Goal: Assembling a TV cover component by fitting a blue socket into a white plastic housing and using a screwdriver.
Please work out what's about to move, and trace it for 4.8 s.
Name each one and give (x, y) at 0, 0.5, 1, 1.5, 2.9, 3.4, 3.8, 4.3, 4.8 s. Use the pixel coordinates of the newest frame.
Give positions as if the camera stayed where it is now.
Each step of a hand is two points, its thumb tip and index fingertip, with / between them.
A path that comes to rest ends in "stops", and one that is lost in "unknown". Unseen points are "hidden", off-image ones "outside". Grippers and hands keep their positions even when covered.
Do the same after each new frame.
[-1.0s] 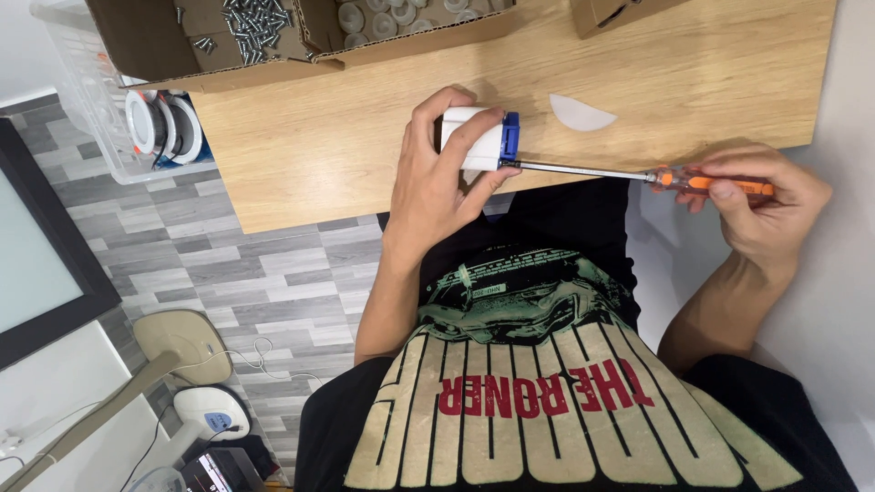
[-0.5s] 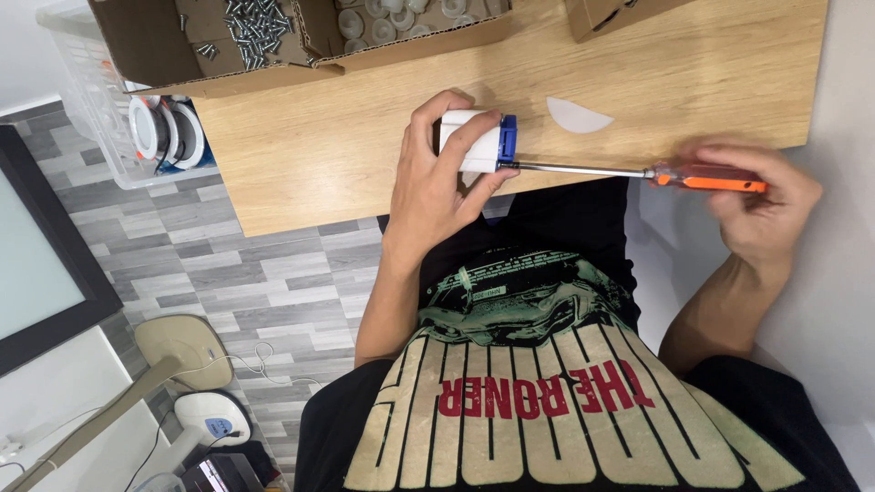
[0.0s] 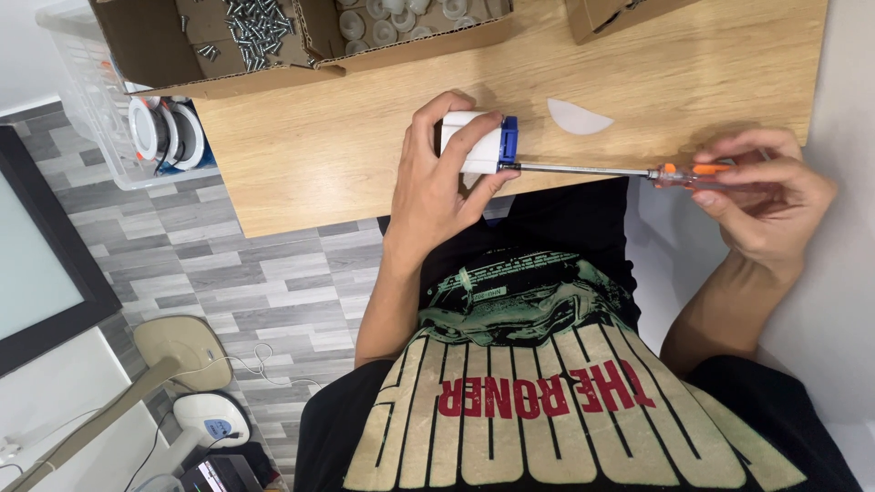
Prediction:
orange-handled screwdriver: (656, 174) (657, 173) (655, 178) (654, 181) (658, 181) (657, 184) (656, 179) (666, 179) (671, 184)
left hand: (517, 168)/(496, 115) (518, 166)/(495, 114) (516, 165)/(495, 114) (516, 166)/(494, 114) (510, 163)/(493, 113) (508, 163)/(492, 115) (509, 164)/(491, 115) (514, 165)/(491, 113) (510, 186)/(505, 176)
right hand: (694, 197)/(719, 173) (705, 186)/(720, 174) (702, 187)/(717, 164) (707, 185)/(710, 168) (701, 200)/(729, 178) (711, 190)/(720, 176) (726, 189)/(713, 163) (719, 198)/(732, 189) (728, 203)/(742, 194)

